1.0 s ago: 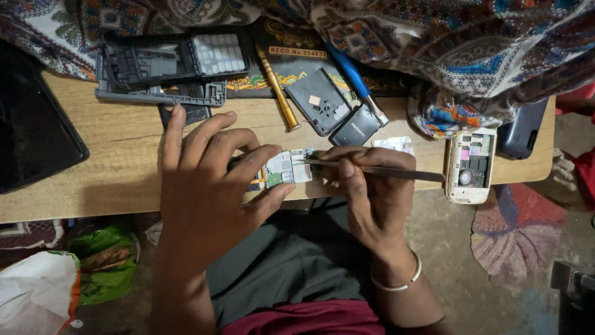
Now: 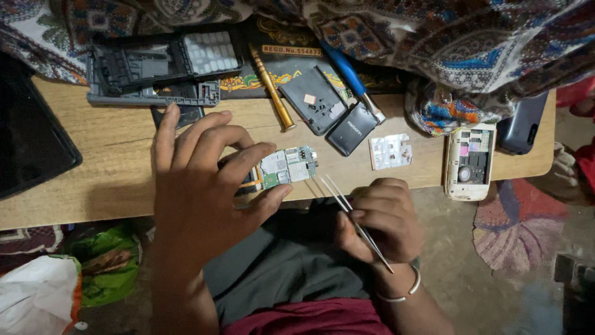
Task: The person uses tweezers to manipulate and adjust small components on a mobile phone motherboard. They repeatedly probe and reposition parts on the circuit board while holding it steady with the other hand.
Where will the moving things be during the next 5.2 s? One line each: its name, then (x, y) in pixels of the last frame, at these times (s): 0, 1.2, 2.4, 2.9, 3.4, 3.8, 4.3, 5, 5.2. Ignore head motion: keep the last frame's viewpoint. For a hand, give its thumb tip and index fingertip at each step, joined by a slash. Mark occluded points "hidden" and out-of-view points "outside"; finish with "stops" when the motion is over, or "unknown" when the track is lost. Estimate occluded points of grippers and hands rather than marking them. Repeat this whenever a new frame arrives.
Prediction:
metal tweezers: (358, 225) (333, 228) (333, 222) stops
left hand: (287, 189)/(269, 151) (288, 186)/(264, 152) (293, 181)/(267, 152) (294, 179)/(265, 151) (294, 177)/(266, 148) (297, 175)/(267, 150) (295, 177)/(268, 149) stops
right hand: (341, 210)/(362, 214) (317, 209)/(334, 220) (315, 210)/(330, 212) (314, 209)/(330, 211) (314, 209)/(331, 211) (312, 210)/(331, 210) (316, 208)/(331, 210) (310, 213)/(329, 211) (314, 208)/(331, 210)

